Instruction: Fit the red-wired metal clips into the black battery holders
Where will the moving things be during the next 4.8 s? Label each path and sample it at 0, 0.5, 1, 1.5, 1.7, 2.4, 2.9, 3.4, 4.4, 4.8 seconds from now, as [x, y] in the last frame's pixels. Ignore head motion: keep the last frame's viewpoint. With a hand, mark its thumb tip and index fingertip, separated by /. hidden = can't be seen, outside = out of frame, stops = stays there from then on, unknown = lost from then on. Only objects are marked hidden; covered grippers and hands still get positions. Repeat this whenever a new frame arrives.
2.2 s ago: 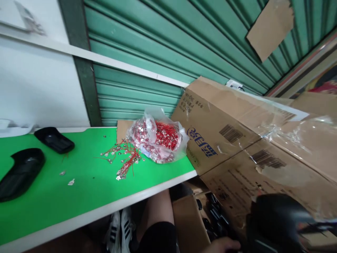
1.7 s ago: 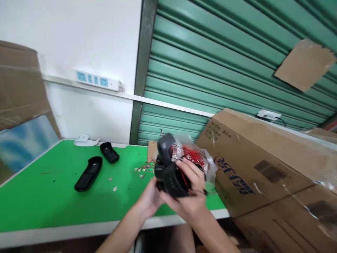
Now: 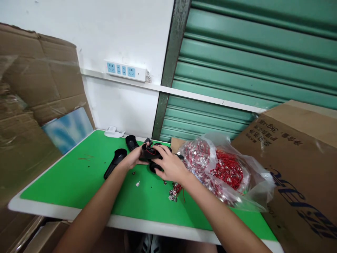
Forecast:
bunch of black battery holders: [154, 156] [156, 156] [161, 157] [170, 164] stops
black battery holder: hidden [141, 142] [141, 141] [142, 141] [142, 141] [140, 139] [140, 139] [137, 142] [108, 144] [116, 131]
black battery holder: hidden hidden hidden [187, 144] [186, 147] [187, 152] [186, 152] stops
left hand: [149, 142]/[153, 146] [143, 140]/[145, 144] [145, 141]/[143, 144] [147, 142]/[143, 141] [146, 143]/[141, 138] [144, 140]/[139, 136] [145, 139]/[137, 134] [143, 146]/[134, 138] [112, 150]/[101, 141] [125, 143]/[110, 132]
right hand: [155, 169]/[153, 163] [156, 169]/[154, 163] [163, 166]/[160, 158] [183, 154]/[176, 150] [180, 156]/[174, 152] [185, 154]/[185, 149] [185, 155]/[182, 153] [189, 154]/[184, 150] [188, 153]/[186, 147] [184, 156]/[179, 154]

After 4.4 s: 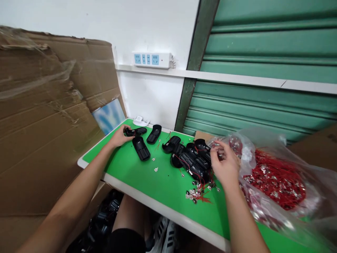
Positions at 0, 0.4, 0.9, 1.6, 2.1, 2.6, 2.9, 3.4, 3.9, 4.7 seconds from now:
black battery holder: [135, 131] [139, 119] [203, 146] [196, 149] [194, 148] [192, 149] [192, 149] [193, 149] [194, 150] [198, 151]
left hand: [137, 136]/[130, 128] [146, 130]/[134, 120] [201, 159]/[195, 144] [194, 150]/[202, 144] [188, 152]/[197, 142] [189, 154]/[199, 143] [190, 154]/[199, 144] [191, 158]/[196, 143] [190, 156]/[199, 143] [194, 155]/[198, 154]
right hand: [213, 149]/[212, 142] [208, 152]/[202, 149] [208, 145]/[207, 149] [203, 149]/[206, 148] [198, 153]/[196, 151] [196, 156]/[200, 142] [197, 155]/[200, 143] [196, 157]/[195, 149] [199, 154]/[199, 149] [195, 157]/[201, 139]

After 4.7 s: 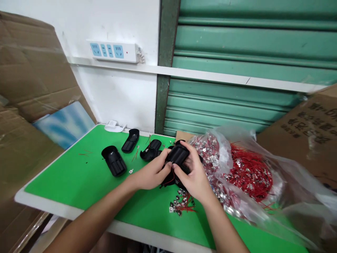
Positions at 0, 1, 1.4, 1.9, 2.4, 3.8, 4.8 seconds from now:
black battery holder: [177, 156] [176, 157] [176, 156] [168, 157] [156, 144] [165, 149] [167, 149]
small metal clip: hidden hidden hidden hidden [173, 208] [172, 152] [170, 154]
left hand: [173, 162]/[177, 159] [172, 162]/[177, 159] [172, 161]/[177, 159] [170, 155]/[172, 148] [153, 138]/[157, 135] [160, 143]/[167, 141] [161, 145]/[171, 143]
right hand: [174, 164]/[179, 142] [173, 164]/[178, 144] [173, 163]/[178, 143] [189, 151]/[194, 137] [181, 214]/[174, 210] [174, 154]/[172, 155] [173, 156]/[170, 155]

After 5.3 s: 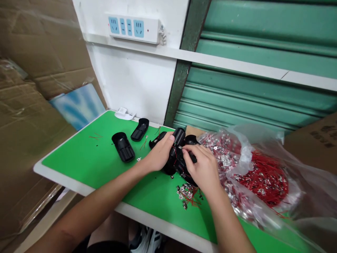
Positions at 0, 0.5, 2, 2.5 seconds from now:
left hand: [172, 134]/[180, 136] [176, 137]/[183, 138] [184, 149]/[183, 143] [182, 148]/[182, 143]
right hand: [185, 149]/[183, 151] [187, 150]/[184, 150] [186, 151]/[189, 131] [186, 151]/[190, 131]

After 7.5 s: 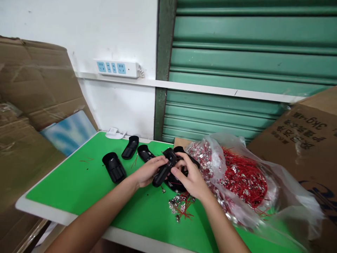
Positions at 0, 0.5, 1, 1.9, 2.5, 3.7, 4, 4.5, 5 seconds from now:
black battery holder: [164, 167] [153, 171] [150, 177] [147, 179] [146, 183] [149, 186] [149, 180] [163, 158] [172, 159]
left hand: [172, 159]/[170, 162] [160, 164]/[161, 166] unknown
right hand: [173, 166]/[174, 155] [175, 174]/[171, 170] [178, 175]/[170, 169] [170, 175]/[167, 179] [171, 175]/[169, 177] [170, 178]/[167, 172] [171, 169]/[170, 163] [170, 167]/[170, 162] [177, 164]/[176, 159]

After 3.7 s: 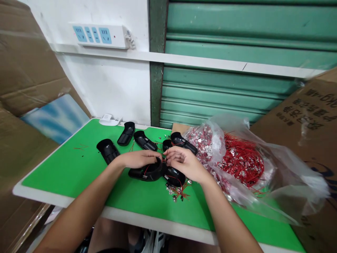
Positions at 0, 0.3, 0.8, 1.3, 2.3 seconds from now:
black battery holder: [146, 171] [146, 165] [161, 143] [169, 144] [170, 146]
left hand: [160, 162]/[159, 167] [155, 154]/[157, 159] [158, 140]/[157, 138] [154, 144]/[162, 141] [170, 153]/[175, 141]
right hand: [168, 163]/[164, 157] [168, 154]/[168, 148] [167, 152]/[168, 147] [175, 149]/[174, 144] [176, 142]/[181, 144]

